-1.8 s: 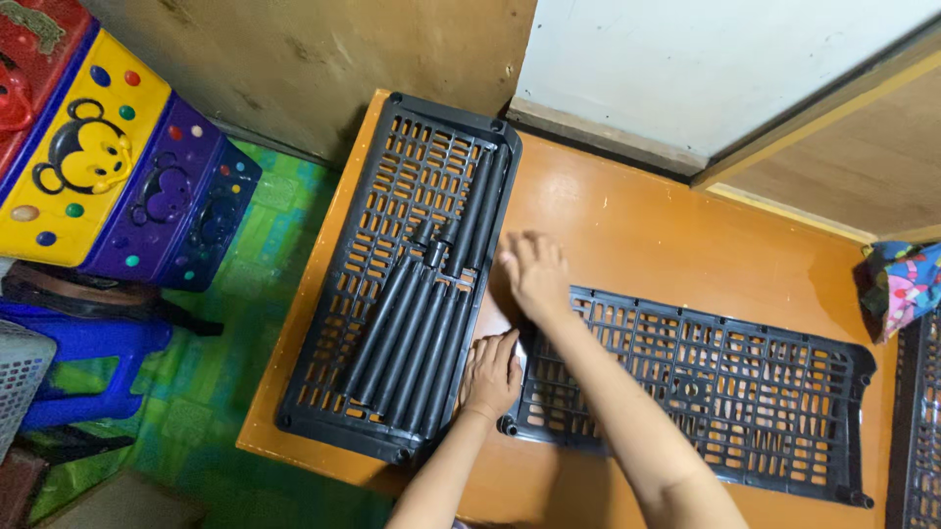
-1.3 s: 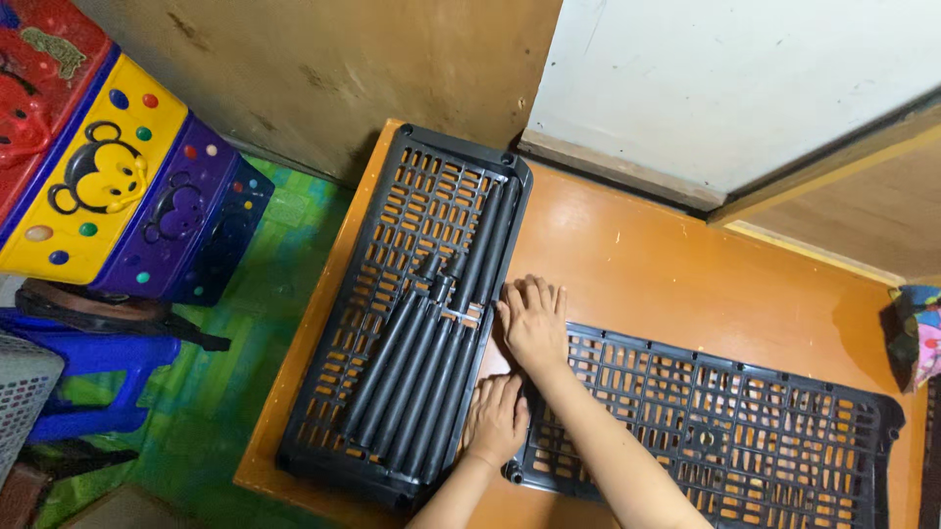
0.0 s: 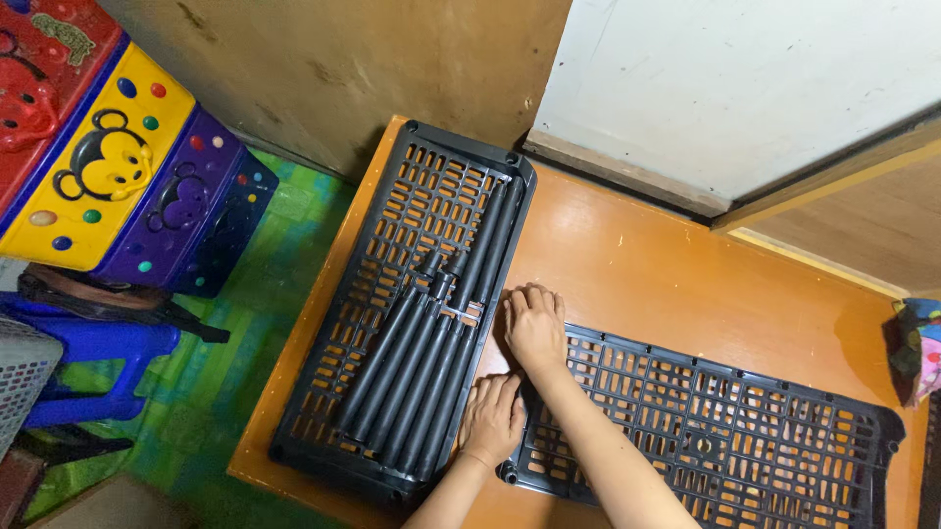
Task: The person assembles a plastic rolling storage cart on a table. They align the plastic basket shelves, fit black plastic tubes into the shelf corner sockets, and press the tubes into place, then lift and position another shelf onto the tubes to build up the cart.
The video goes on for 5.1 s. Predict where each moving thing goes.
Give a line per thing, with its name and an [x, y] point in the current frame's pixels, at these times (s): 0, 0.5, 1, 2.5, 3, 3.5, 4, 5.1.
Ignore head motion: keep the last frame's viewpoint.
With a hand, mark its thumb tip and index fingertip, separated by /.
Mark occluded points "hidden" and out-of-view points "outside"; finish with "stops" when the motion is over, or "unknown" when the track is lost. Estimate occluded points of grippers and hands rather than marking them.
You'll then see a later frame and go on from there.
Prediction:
black slotted plastic shelf: [703, 444] [703, 444] [703, 444] [708, 456] [723, 490] [730, 499] [737, 507] [733, 478]
short black plastic foot cap: [443, 287] [443, 287] [443, 287] [535, 388] [528, 463] [506, 458] [525, 446] [520, 422]
left hand: [519, 402]/[518, 374] [508, 393]/[510, 372] [508, 390]/[511, 370] [512, 398]/[514, 373] [495, 427]/[506, 407] [489, 438]/[495, 419] [501, 412]/[492, 390] [515, 411]/[510, 399]
right hand: [506, 304]/[516, 293] [493, 297]/[500, 287] [489, 297]/[499, 284] [546, 400]/[543, 375] [537, 485]/[531, 453] [518, 483]/[496, 462] [537, 415]/[534, 396] [527, 407]/[508, 393]

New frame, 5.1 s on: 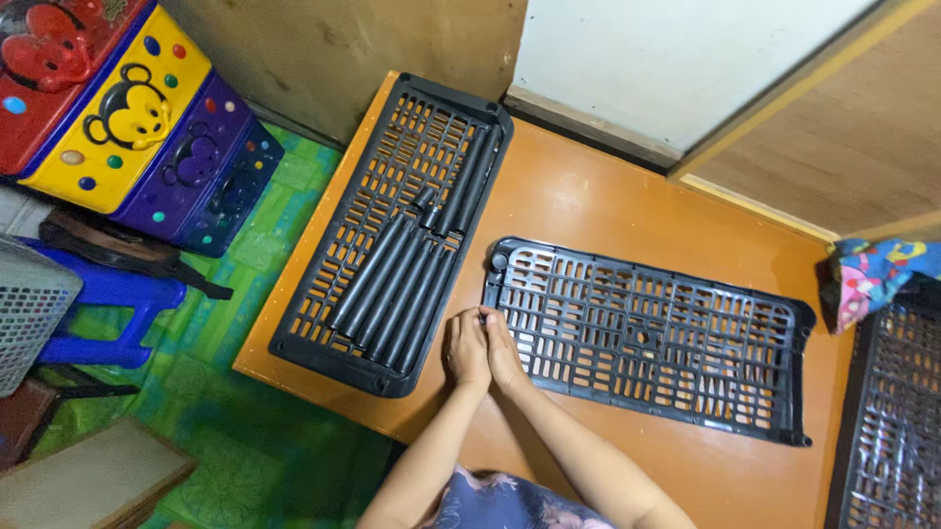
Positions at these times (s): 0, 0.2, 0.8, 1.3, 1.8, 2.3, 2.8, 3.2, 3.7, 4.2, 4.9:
black slotted plastic shelf: [643, 338] [645, 341] [642, 344] [638, 335] [623, 327] [614, 313] [617, 325] [615, 335] [622, 340] [621, 369] [608, 366]
short black plastic foot cap: [486, 329] [486, 327] hidden hidden hidden [445, 361] stops
short black plastic foot cap: [429, 216] [429, 216] [429, 216] [429, 216] [429, 216] [428, 211] [485, 251] [697, 376] [804, 446] [803, 468] [808, 423]
left hand: [481, 315]/[478, 309] [461, 300]/[473, 295] [477, 367]/[461, 331] [476, 374]/[457, 332] [465, 352]/[455, 326] [461, 343]/[455, 325] [460, 352]/[451, 333] [455, 356]/[441, 336] [571, 424]/[569, 397] [618, 450]/[614, 426] [629, 421]/[622, 375]
right hand: [490, 308]/[476, 302] [509, 301]/[483, 303] [441, 345]/[446, 331] [432, 340]/[442, 327] [431, 291]/[435, 271] [430, 227]/[430, 209] [485, 259]/[487, 241] [706, 376]/[701, 365] [788, 426]/[811, 426] [791, 461]/[796, 442] [814, 427]/[810, 410]

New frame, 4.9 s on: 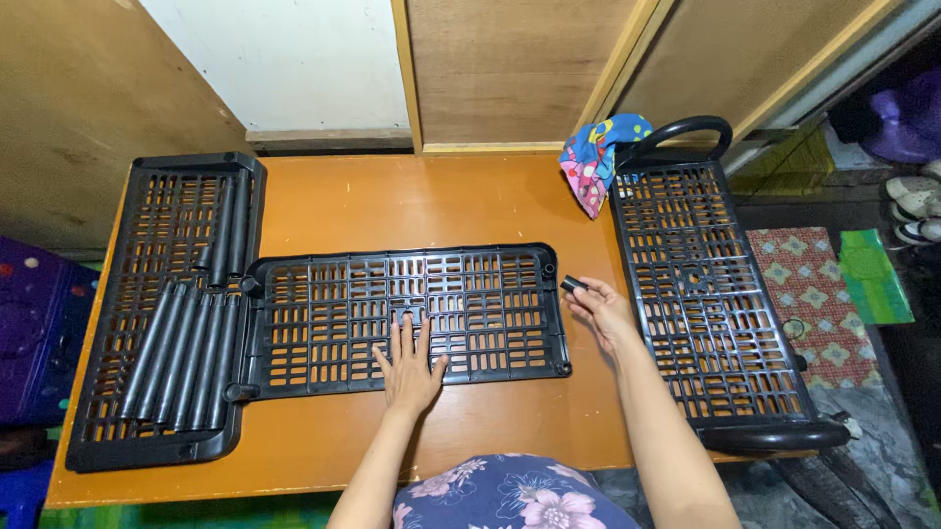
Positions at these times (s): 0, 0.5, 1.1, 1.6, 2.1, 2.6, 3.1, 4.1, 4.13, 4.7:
black slotted plastic shelf: [407, 317] [407, 317] [408, 317] [407, 317] [408, 315] [408, 313] [409, 305] [403, 303] [402, 302] [390, 295]
short black plastic foot cap: [573, 285] [568, 284] [560, 268] [548, 256] hidden hidden hidden hidden hidden [545, 257]
left hand: [446, 355]/[424, 319] [445, 356]/[424, 321] [445, 355]/[425, 321] [445, 353]/[426, 319] [445, 353]/[425, 319] [445, 352]/[426, 316] [445, 344]/[425, 308] [441, 338]/[424, 304] [436, 335]/[420, 303] [336, 334]/[311, 304]
right hand: [576, 286]/[576, 275] [581, 282]/[564, 266] [555, 275]/[559, 255] [548, 263]/[549, 247] [530, 219]/[537, 208] [527, 231]/[531, 230] [531, 224]/[535, 229] [526, 214]/[533, 224] [526, 214]/[533, 223] [373, 217]/[374, 207]

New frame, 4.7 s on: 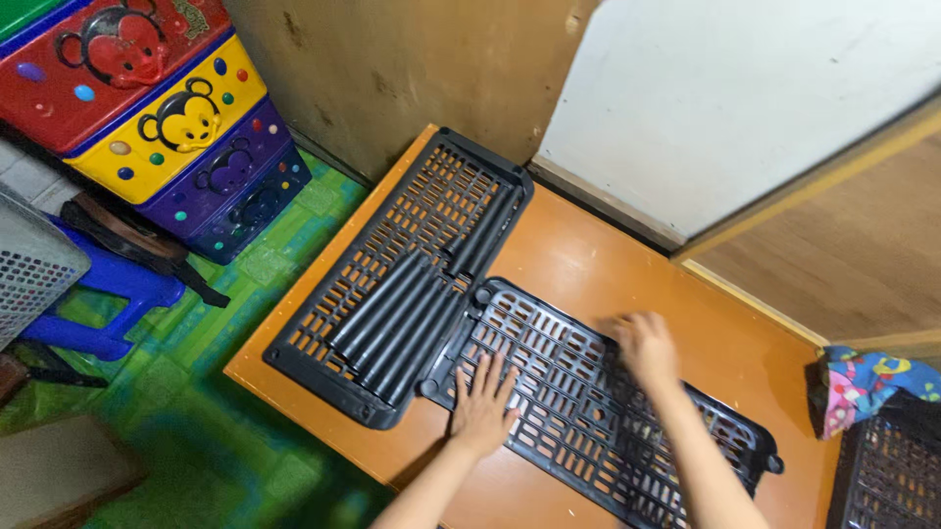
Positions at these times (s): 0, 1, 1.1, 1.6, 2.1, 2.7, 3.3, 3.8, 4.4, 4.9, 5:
black slotted plastic shelf: [595, 413] [593, 406] [593, 412] [582, 420] [591, 437] stops
short black plastic foot cap: [454, 245] [451, 246] [461, 253] [641, 416] outside outside outside outside outside stops
left hand: [518, 409]/[512, 364] [518, 408]/[511, 368] [516, 414]/[510, 372] [502, 415]/[499, 371] [635, 507]/[644, 468] [658, 528]/[665, 485] outside/[667, 486] stops
right hand: [620, 328]/[625, 318] [452, 254]/[447, 241] [459, 259]/[461, 241] [651, 426]/[642, 405] outside outside outside outside outside outside/[730, 510] [710, 528]/[726, 511]

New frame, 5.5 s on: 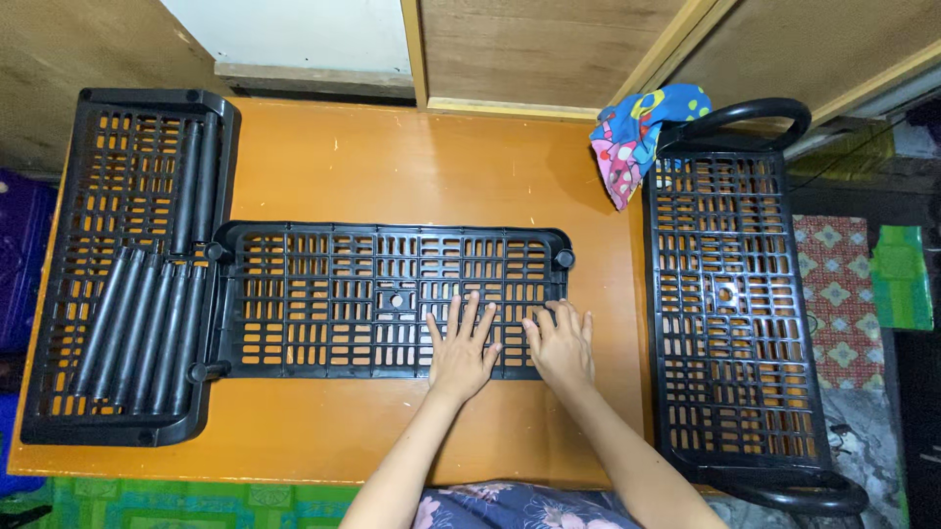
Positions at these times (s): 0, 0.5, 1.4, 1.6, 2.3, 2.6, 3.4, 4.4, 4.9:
black slotted plastic shelf: [396, 300] [393, 305] [392, 304] [393, 301] [395, 299] [386, 302] [384, 304] [422, 290] [432, 280]
short black plastic foot cap: [207, 372] [207, 372] [207, 372] [207, 372] [207, 372] [207, 372] [154, 299] hidden hidden
short black plastic foot cap: [569, 379] [569, 379] [569, 379] [569, 379] [569, 379] [569, 379] [610, 312] hidden hidden
left hand: [499, 346]/[491, 304] [496, 348]/[490, 307] [497, 345]/[491, 305] [498, 344]/[491, 304] [401, 376]/[400, 360] [364, 380]/[368, 375] [356, 404]/[364, 388] [376, 344]/[381, 336] [383, 342]/[389, 332]
right hand: [526, 324]/[538, 313] [561, 325]/[558, 314] [552, 374]/[568, 362] [552, 372]/[567, 360] [552, 366]/[570, 350] [494, 391]/[492, 358] [451, 333]/[446, 318] [467, 227]/[463, 200] [464, 218]/[462, 195]

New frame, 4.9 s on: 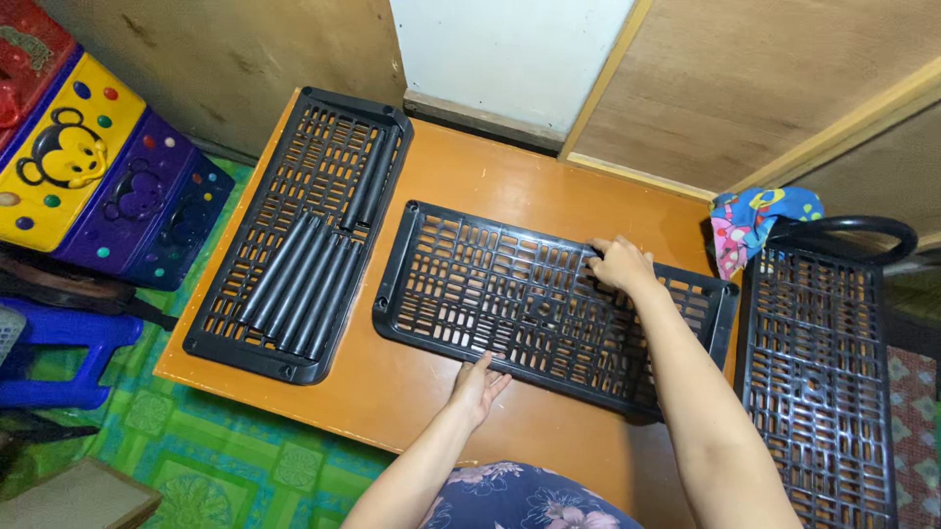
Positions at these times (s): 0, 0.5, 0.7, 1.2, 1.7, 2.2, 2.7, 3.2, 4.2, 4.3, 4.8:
black slotted plastic shelf: [545, 307] [540, 316] [539, 318] [537, 323] [534, 324] [532, 325] [543, 316] stops
left hand: [489, 350]/[494, 344] [485, 358]/[494, 358] [470, 363]/[468, 357] [485, 312]/[484, 277] [480, 312]/[481, 281] [480, 314]/[481, 280] [486, 297]/[486, 266] [416, 254]/[396, 230] [388, 246]/[371, 222] [352, 256]/[336, 230] [280, 284]/[262, 264]
right hand: [590, 261]/[588, 241] [587, 275]/[583, 249] [595, 303]/[599, 279] [575, 345]/[596, 316] [571, 347]/[591, 319] [673, 352]/[707, 336] [667, 346]/[698, 326] [668, 344]/[698, 323] [676, 334]/[705, 322] [667, 334]/[688, 322] [450, 290]/[465, 262]

